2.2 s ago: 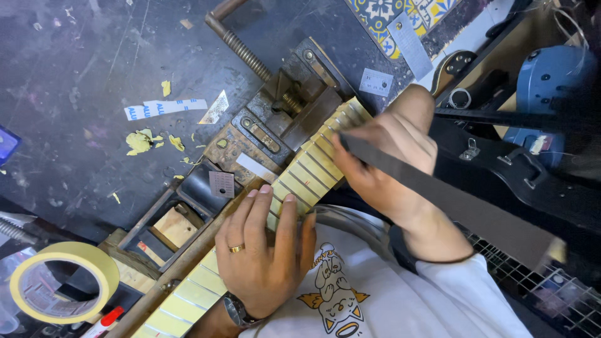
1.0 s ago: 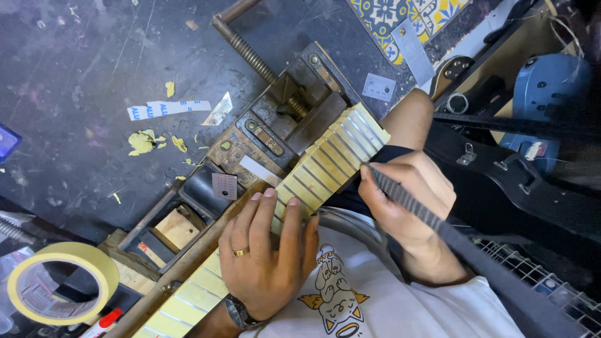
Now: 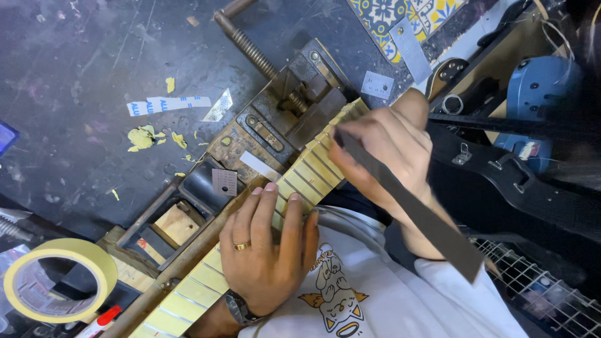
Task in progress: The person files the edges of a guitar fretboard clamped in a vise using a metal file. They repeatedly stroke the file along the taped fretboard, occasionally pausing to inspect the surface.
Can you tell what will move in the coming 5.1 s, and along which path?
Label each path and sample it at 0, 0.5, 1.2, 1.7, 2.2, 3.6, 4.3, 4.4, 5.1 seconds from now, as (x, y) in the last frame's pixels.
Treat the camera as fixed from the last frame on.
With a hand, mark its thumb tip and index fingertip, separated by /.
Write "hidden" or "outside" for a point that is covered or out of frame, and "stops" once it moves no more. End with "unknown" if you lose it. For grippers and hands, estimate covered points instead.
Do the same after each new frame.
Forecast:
long dark metal file: (406, 199) (424, 187) (471, 171) (451, 158) (476, 224) (450, 178) (479, 220) (464, 230) (373, 194)
right hand: (336, 127)/(341, 134) (336, 122)/(343, 131) (351, 142)/(364, 149) (340, 127)/(350, 138) (374, 159)/(377, 160) (347, 143)/(353, 142) (374, 166)/(380, 159) (372, 164)/(376, 160) (344, 137)/(339, 135)

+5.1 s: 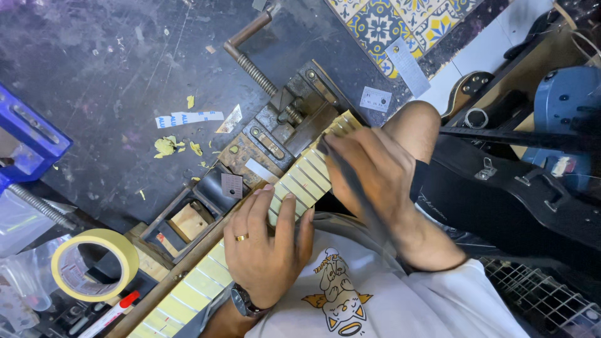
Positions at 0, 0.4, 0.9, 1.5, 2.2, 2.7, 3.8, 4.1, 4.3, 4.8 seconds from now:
long dark metal file: (359, 195) (327, 172) (368, 167) (415, 214) (346, 150) (373, 182) (473, 178) (428, 118) (461, 171) (457, 196)
right hand: (332, 143)/(327, 141) (336, 136)/(326, 138) (336, 130)/(327, 139) (354, 162)/(349, 163) (334, 133)/(331, 142) (340, 139)/(333, 145) (360, 167)/(366, 168) (329, 137)/(347, 153) (350, 158)/(358, 164) (355, 162)/(361, 166)

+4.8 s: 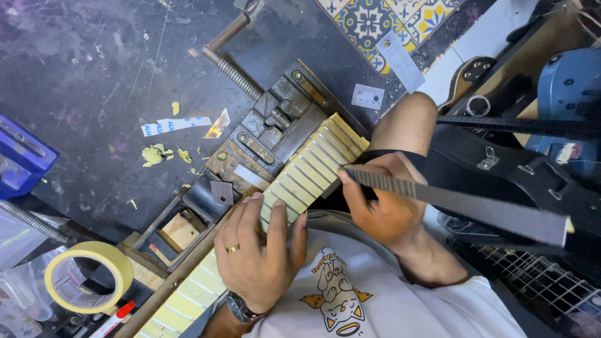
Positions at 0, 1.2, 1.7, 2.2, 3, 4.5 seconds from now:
long dark metal file: (449, 201) (378, 150) (404, 146) (436, 172) (462, 167) (457, 189)
right hand: (343, 167)/(350, 171) (313, 137)/(329, 152) (317, 143)/(330, 152) (328, 159)/(339, 162) (347, 167)/(364, 177) (339, 162)/(361, 182)

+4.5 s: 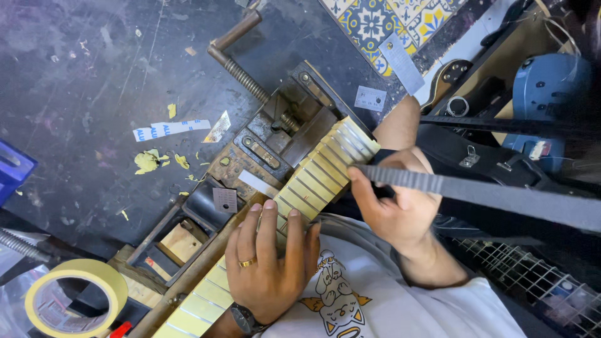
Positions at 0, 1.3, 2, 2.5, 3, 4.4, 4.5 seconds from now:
long dark metal file: (474, 192) (464, 230) (399, 231) (423, 253) (458, 223) (447, 172) (465, 193)
right hand: (352, 166)/(374, 186) (356, 174)/(371, 186) (338, 150)/(345, 165) (350, 166)/(358, 173) (351, 170)/(366, 175) (339, 159)/(358, 162) (355, 169)/(372, 179)

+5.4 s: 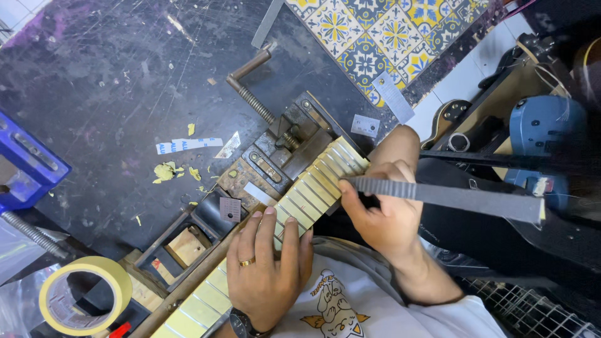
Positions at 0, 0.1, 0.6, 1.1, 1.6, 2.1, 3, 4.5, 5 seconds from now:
long dark metal file: (439, 195) (438, 192) (439, 189) (441, 193) (438, 189) (405, 209) (370, 204) (401, 175) (412, 197)
right hand: (342, 180)/(359, 189) (343, 178)/(360, 188) (342, 179)/(361, 190) (346, 181)/(363, 192) (341, 178)/(360, 192) (330, 169)/(345, 179) (316, 155)/(328, 178) (320, 157)/(337, 168) (326, 162)/(342, 175)

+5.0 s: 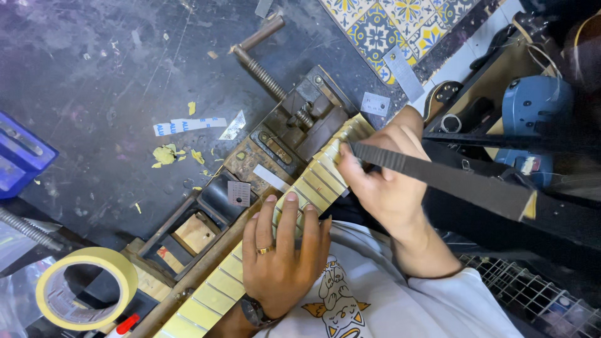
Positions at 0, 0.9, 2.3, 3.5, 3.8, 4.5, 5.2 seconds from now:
long dark metal file: (437, 176) (441, 192) (440, 222) (442, 163) (420, 138) (463, 190) (464, 190)
right hand: (343, 141)/(362, 154) (352, 154)/(365, 163) (373, 164)/(373, 172) (354, 146)/(358, 148) (345, 135)/(355, 141) (371, 163)/(374, 166) (369, 165)/(375, 167)

